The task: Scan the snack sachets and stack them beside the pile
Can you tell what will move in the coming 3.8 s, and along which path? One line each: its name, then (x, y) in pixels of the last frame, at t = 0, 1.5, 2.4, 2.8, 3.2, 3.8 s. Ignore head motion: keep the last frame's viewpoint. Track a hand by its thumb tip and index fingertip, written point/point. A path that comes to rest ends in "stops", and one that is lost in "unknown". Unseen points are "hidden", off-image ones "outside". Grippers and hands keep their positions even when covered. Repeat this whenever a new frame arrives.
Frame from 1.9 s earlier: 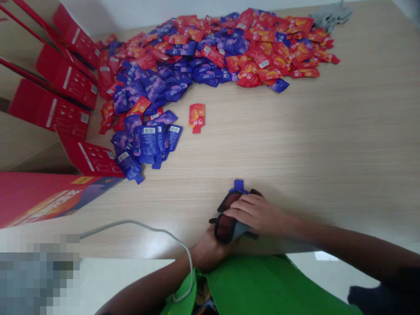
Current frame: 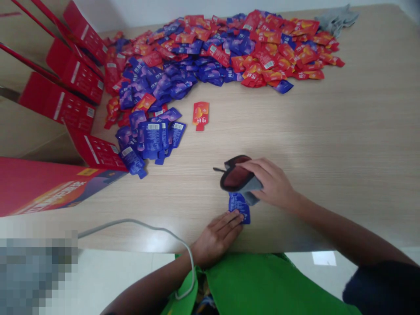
sunglasses bundled with gray cloth: (241, 178) (289, 180) (290, 181) (291, 181) (295, 176) (238, 167)
blue-purple snack sachet: (239, 206) (239, 201) (241, 202) (256, 186) (248, 195) (235, 196)
left hand: (234, 236)/(243, 227) (239, 181)/(238, 166) (236, 186)/(237, 177) (243, 205)/(254, 208) (239, 234)/(244, 221) (243, 242)/(243, 224)
right hand: (243, 186)/(235, 169) (286, 178)/(291, 164) (287, 177)/(291, 164) (288, 177)/(292, 163) (291, 173)/(296, 158) (239, 172)/(230, 160)

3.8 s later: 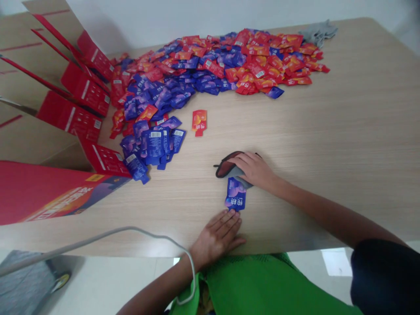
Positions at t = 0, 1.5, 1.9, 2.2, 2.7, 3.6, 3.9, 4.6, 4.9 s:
sunglasses bundled with gray cloth: (236, 169) (233, 157) (227, 203) (231, 165) (276, 157) (280, 160) (278, 161) stops
blue-purple snack sachet: (236, 193) (236, 193) (236, 193) (236, 193) (234, 192) (125, 126) (139, 135) stops
blue snack sachet with barcode: (155, 146) (155, 146) (155, 146) (155, 146) (155, 146) (155, 146) (155, 146) (156, 150) (155, 158)
left hand: (245, 242)/(244, 223) (243, 237)/(243, 223) (241, 237)/(243, 226) (241, 236)/(244, 223) (240, 207)/(229, 184) (138, 136)/(138, 140) (148, 148)/(134, 143) (148, 156)/(140, 151) (149, 158)/(143, 153)
right hand: (238, 174)/(228, 162) (235, 162)/(227, 150) (228, 206)/(219, 197) (235, 169)/(226, 157) (273, 153)/(276, 141) (276, 155)/(278, 145) (274, 157)/(276, 146) stops

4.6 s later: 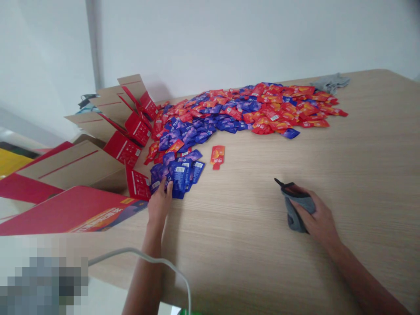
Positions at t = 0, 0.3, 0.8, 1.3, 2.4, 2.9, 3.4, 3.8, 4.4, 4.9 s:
sunglasses bundled with gray cloth: (299, 207) (298, 207) (299, 209) (298, 209) (290, 207) (290, 207) (298, 203) (301, 202) (301, 202) (298, 208)
blue-purple snack sachet: hidden hidden hidden hidden hidden (205, 132) (231, 170) (255, 234) (258, 256) (256, 256)
blue snack sachet with barcode: (179, 179) (178, 187) (178, 190) (178, 187) hidden hidden (179, 192) stops
left hand: (172, 183)/(166, 178) (173, 186)/(168, 180) (175, 189)/(170, 184) (185, 184)/(184, 184) (207, 137)/(206, 136) (204, 133)/(205, 135) (226, 158)/(222, 166) (251, 228)/(246, 234) (250, 259)/(246, 241) (245, 305)/(257, 296)

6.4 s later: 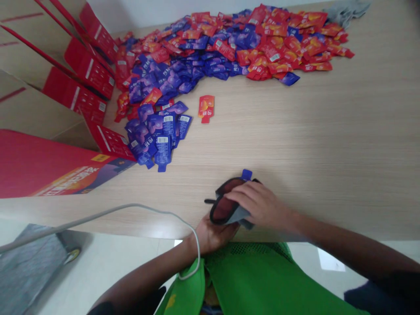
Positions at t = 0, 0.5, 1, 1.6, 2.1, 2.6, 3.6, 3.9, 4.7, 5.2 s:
sunglasses bundled with gray cloth: (232, 203) (250, 164) (249, 149) (249, 152) (240, 172) (231, 205) (243, 154) (232, 203) (289, 154) (292, 153)
blue-purple snack sachet: (245, 177) (245, 177) (245, 177) (245, 177) (245, 177) (245, 177) (245, 177) (245, 177) (244, 194) (238, 179)
left hand: (234, 227)/(240, 223) (235, 228)/(244, 222) (236, 228)/(243, 222) (237, 228)/(243, 222) (236, 228)/(243, 222) (232, 227)/(241, 221) (236, 227)/(242, 221) (235, 221)/(232, 214) (259, 217)/(245, 187) (230, 191)/(235, 175)
right hand: (239, 206)/(228, 196) (253, 171)/(247, 152) (254, 155)/(247, 141) (253, 158)/(245, 145) (242, 180)/(235, 167) (233, 211)/(224, 202) (246, 164)/(240, 149) (236, 205)/(225, 197) (285, 150)/(291, 137) (287, 148)/(291, 136)

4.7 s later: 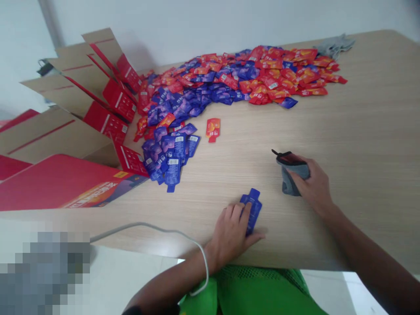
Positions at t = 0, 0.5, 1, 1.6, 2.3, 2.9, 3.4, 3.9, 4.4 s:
blue-purple snack sachet: (250, 212) (244, 196) (155, 139) (158, 147) (152, 150) hidden hidden (162, 168) (162, 168)
red-orange snack sachet: (165, 122) (165, 122) (165, 122) (165, 122) (165, 122) (162, 118) (160, 104) (255, 190) (256, 199)
left hand: (266, 237)/(251, 204) (236, 208)/(240, 192) (151, 143)/(144, 139) (159, 152)/(156, 148) (160, 144)/(158, 142) (171, 120)/(166, 116) (158, 101)/(160, 105) (255, 178)/(256, 180) (254, 223)/(258, 206)
right hand: (289, 168)/(293, 155) (291, 166)/(294, 155) (289, 167)/(291, 158) (288, 169)/(289, 158) (288, 169)/(288, 159) (283, 170)/(282, 160) (283, 170)/(283, 159) (287, 166)/(288, 155) (288, 167)/(290, 154)

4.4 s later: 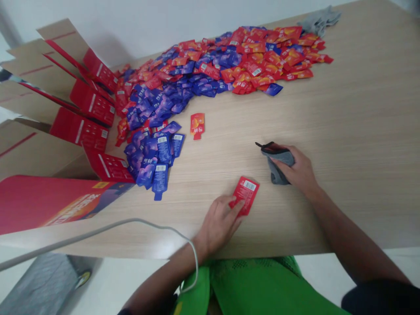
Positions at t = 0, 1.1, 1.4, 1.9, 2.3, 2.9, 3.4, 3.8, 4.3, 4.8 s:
sunglasses bundled with gray cloth: (278, 163) (243, 161) (232, 206) (232, 202) (247, 161) (244, 160) (243, 168) (234, 207) (234, 182) (239, 156)
left hand: (242, 219)/(245, 202) (239, 239)/(244, 230) (239, 238)/(243, 231) (238, 238)/(243, 232) (238, 238)/(244, 229) stops
right hand: (273, 159)/(276, 146) (247, 170)/(239, 156) (235, 209)/(225, 200) (240, 204)/(230, 194) (250, 170)/(242, 157) (247, 169)/(238, 156) (248, 174)/(238, 162) (238, 207)/(227, 201) (240, 187)/(230, 175) (243, 166)/(235, 153)

